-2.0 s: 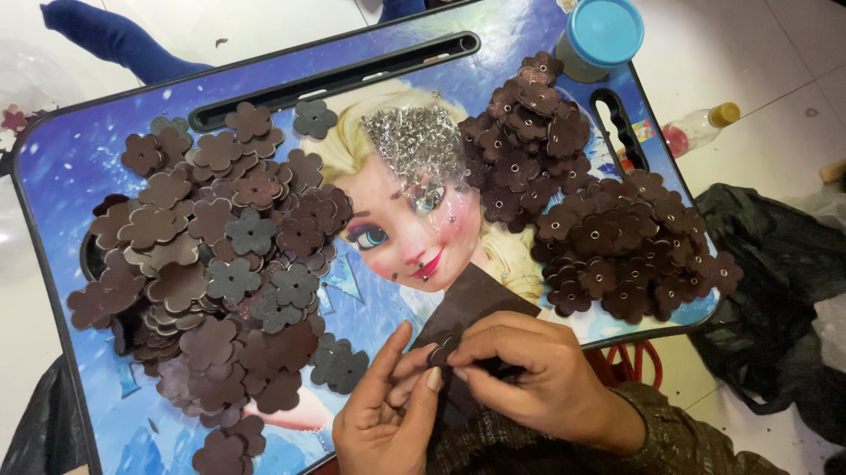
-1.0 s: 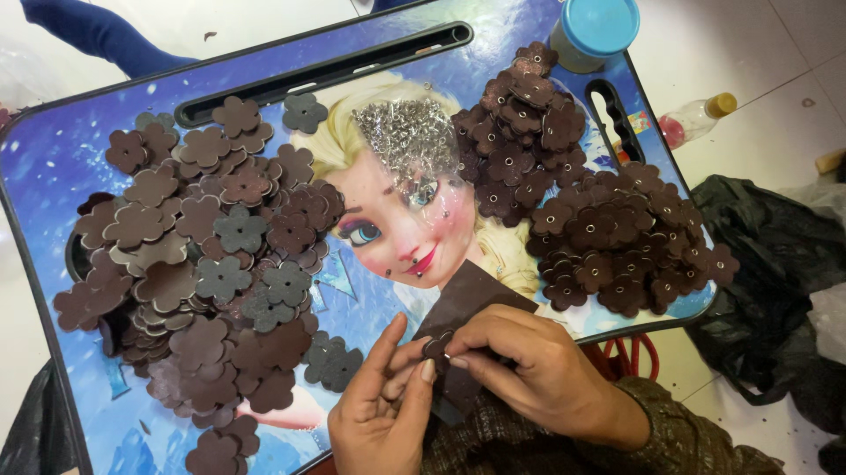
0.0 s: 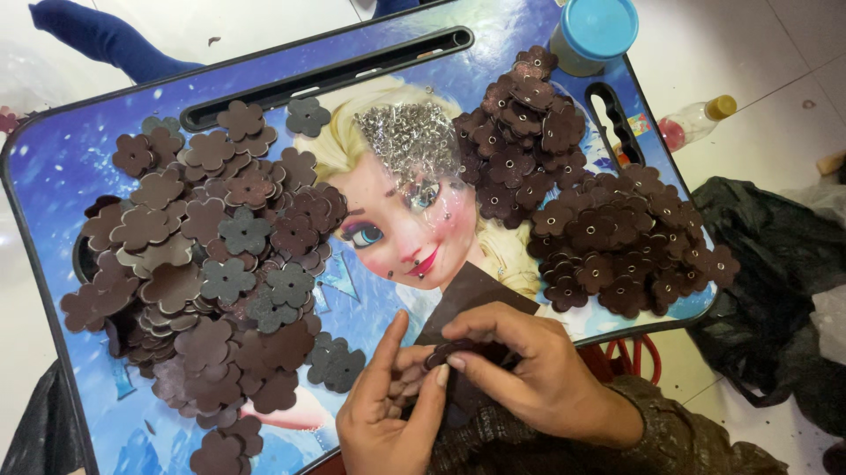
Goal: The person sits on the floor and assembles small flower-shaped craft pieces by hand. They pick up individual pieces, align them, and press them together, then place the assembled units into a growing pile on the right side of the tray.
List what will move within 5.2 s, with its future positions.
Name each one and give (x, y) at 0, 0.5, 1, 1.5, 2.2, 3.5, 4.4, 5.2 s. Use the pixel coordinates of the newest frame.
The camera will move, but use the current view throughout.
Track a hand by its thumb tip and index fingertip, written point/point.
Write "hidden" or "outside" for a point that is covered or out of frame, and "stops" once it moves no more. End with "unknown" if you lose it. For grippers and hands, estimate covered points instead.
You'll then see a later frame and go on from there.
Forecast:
brown leather flower: (446, 354) (434, 375) (543, 314) (638, 266) hidden hidden hidden hidden
left hand: (443, 372)/(399, 318) (435, 388)/(404, 330) (415, 390)/(375, 346) (418, 379)/(397, 335) (316, 379)/(299, 353) (406, 368)/(383, 327) (416, 373)/(400, 332) (416, 377)/(402, 337)
right hand: (462, 363)/(455, 338) (459, 382)/(452, 359) (550, 332)/(554, 304) (623, 277)/(659, 252) (453, 224)/(454, 220) (461, 373)/(455, 360) (444, 366)/(443, 357) (447, 371)/(448, 359)

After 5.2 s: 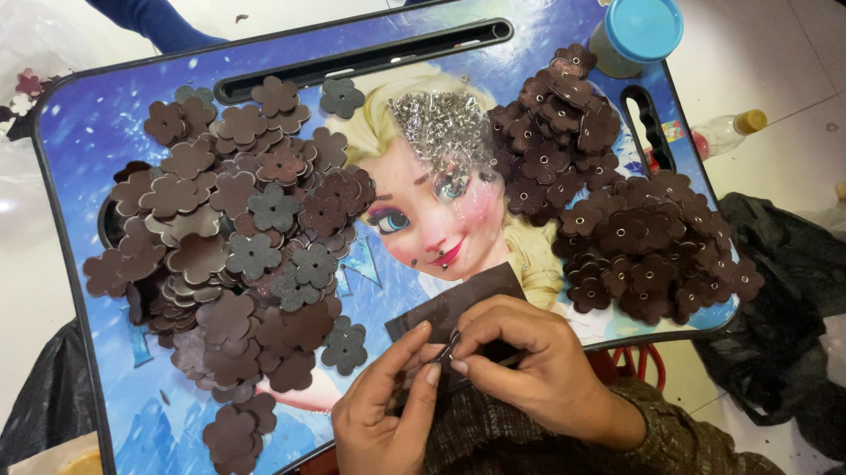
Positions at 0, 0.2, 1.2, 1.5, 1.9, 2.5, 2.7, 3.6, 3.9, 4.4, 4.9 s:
clear plastic bag of metal eyelets: (443, 133) (443, 133) (443, 133) (443, 133) (443, 133) (443, 133) (443, 133) (443, 133) (443, 133) (443, 133) (438, 87)
brown leather flower: (448, 348) (454, 358) (440, 349) (438, 350) (437, 349) (418, 374) (575, 317) hidden hidden hidden hidden
left hand: (432, 371)/(420, 330) (437, 375)/(429, 337) (394, 347)/(395, 304) (434, 363)/(392, 296) (437, 363)/(392, 296) (392, 390)/(353, 329) (378, 381)/(341, 326) (376, 376)/(353, 330) (410, 367)/(391, 322) (358, 379)/(341, 348) (313, 362)/(300, 348)
right hand: (466, 366)/(468, 355) (464, 367)/(464, 338) (489, 338)/(467, 300) (487, 342)/(464, 304) (476, 358)/(460, 311) (469, 376)/(463, 346) (600, 329)/(601, 301) (739, 300)/(781, 260) (733, 291)/(792, 248) (522, 237)/(506, 207) (484, 73)/(465, 52)

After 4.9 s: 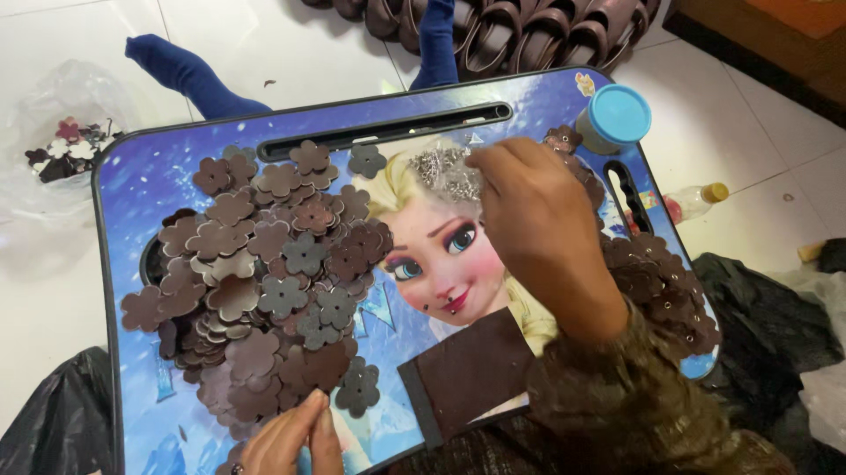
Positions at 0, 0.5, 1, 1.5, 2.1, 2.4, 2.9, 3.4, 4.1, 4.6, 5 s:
clear plastic bag of metal eyelets: (449, 175) (436, 191) (446, 238) stops
brown leather flower: hidden hidden hidden hidden hidden hidden (387, 351) (426, 373) (444, 375) (445, 375) (455, 380)
left hand: (322, 412)/(311, 397) (326, 406)/(315, 390) (329, 402)/(318, 386) (318, 393)/(308, 379) (361, 342)/(343, 314) (361, 262)/(339, 218) (401, 351)/(387, 328) (406, 384)/(406, 349) (436, 394)/(427, 357) (440, 398)/(431, 361) (451, 400)/(451, 370)
right hand: (489, 174)/(475, 158) (434, 171)/(438, 151) (447, 173)/(448, 160) (452, 301)/(461, 298) (447, 312)/(446, 294) (448, 309)/(446, 291) (447, 313)/(447, 302) (475, 371)/(467, 354) (469, 389)/(463, 371) (463, 399)/(458, 376) (464, 388)/(464, 366)

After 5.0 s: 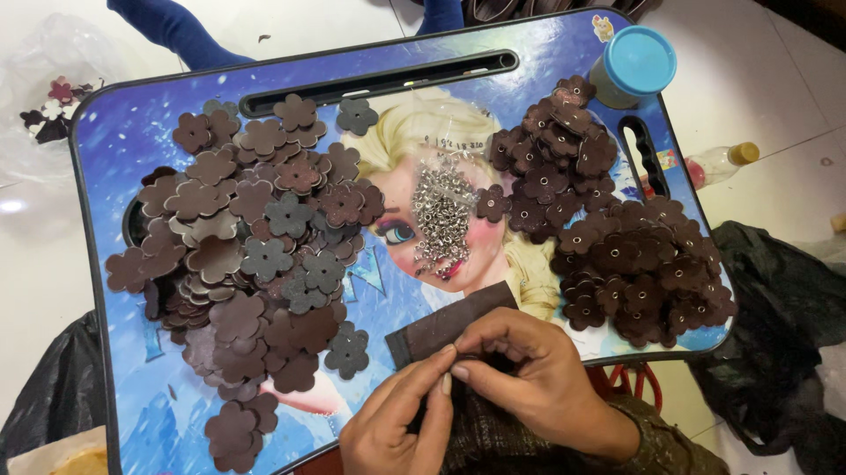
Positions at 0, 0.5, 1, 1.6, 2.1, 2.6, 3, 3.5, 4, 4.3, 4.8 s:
brown leather flower: hidden hidden hidden hidden hidden hidden hidden (412, 366) (422, 363) (422, 358) (430, 363)
grey leather flower: (346, 350) (346, 350) (346, 350) (346, 350) (346, 350) (346, 350) (336, 351) (368, 345) stops
left hand: (447, 382)/(447, 350) (440, 384)/(428, 339) (435, 382)/(412, 322) (337, 363)/(322, 335) (329, 375)/(321, 344) (364, 360)/(353, 348) (328, 374)/(325, 365) (382, 362)/(389, 352) (385, 369)/(404, 352) (416, 380)/(412, 349) (425, 385)/(423, 360)
right hand: (462, 369)/(463, 346) (463, 376)/(453, 342) (469, 380)/(462, 351) (555, 295)/(563, 270) (437, 280)/(443, 265) (427, 429)/(419, 415) (428, 416)/(423, 404) (462, 371)/(453, 360) (449, 375)/(438, 362) (447, 378)/(436, 365) (451, 377)/(449, 367)

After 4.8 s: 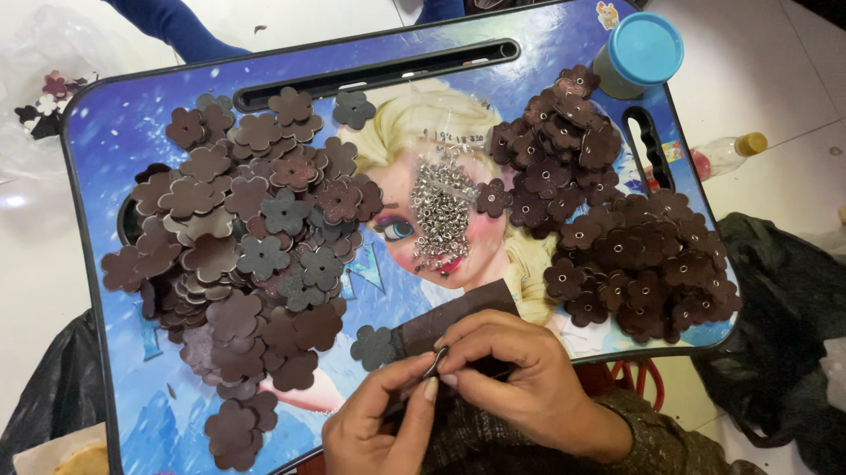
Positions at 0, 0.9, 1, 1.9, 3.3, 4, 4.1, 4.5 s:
brown leather flower: (435, 363) (432, 362) (432, 361) (440, 359) (437, 316) (448, 283) (450, 275) (451, 282)
left hand: (430, 384)/(428, 360) (426, 381)/(419, 355) (426, 380)/(415, 349) (425, 381)/(425, 361) (435, 330)/(428, 281) (423, 295)/(389, 237) (404, 286)/(382, 241) (427, 293)/(392, 239)
right hand: (456, 378)/(454, 368) (452, 375)/(458, 351) (450, 376)/(451, 358) (454, 377)/(457, 362) (455, 323)/(440, 289) (471, 275)/(462, 234) (476, 272)/(466, 228) (481, 280)/(476, 223)

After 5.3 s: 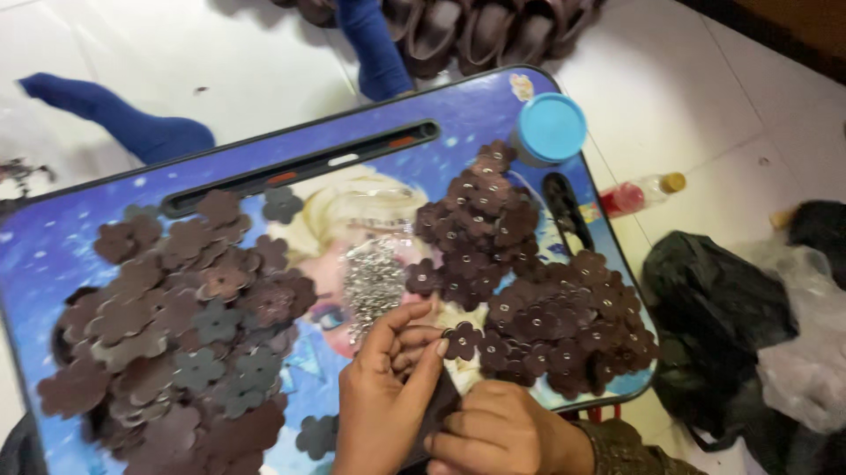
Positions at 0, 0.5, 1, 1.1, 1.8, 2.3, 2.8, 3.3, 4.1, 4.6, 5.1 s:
brown leather flower: hidden hidden hidden hidden hidden hidden hidden hidden (346, 341) (357, 347) (361, 352)
grey leather flower: (317, 437) (317, 437) (317, 437) (317, 437) (317, 437) (316, 405) (273, 384) hidden hidden hidden hidden
left hand: (441, 345)/(424, 307) (479, 345)/(472, 293) (263, 382)/(248, 357) (266, 386)/(254, 361) (312, 412)/(303, 386) (316, 422)/(297, 382) (282, 395)/(266, 367) (277, 292)/(254, 263) (342, 357)/(283, 305) (350, 366)/(310, 312) (352, 368)/(317, 312)
right hand: (430, 459)/(435, 439) (456, 463)/(448, 446) (439, 340)/(430, 316) (434, 313)/(424, 287) (362, 350)/(354, 334) (345, 339)/(337, 326) (354, 360)/(342, 345) (366, 363)/(359, 353) (379, 371)/(375, 360) (380, 363)/(374, 349) (381, 363)/(384, 343)

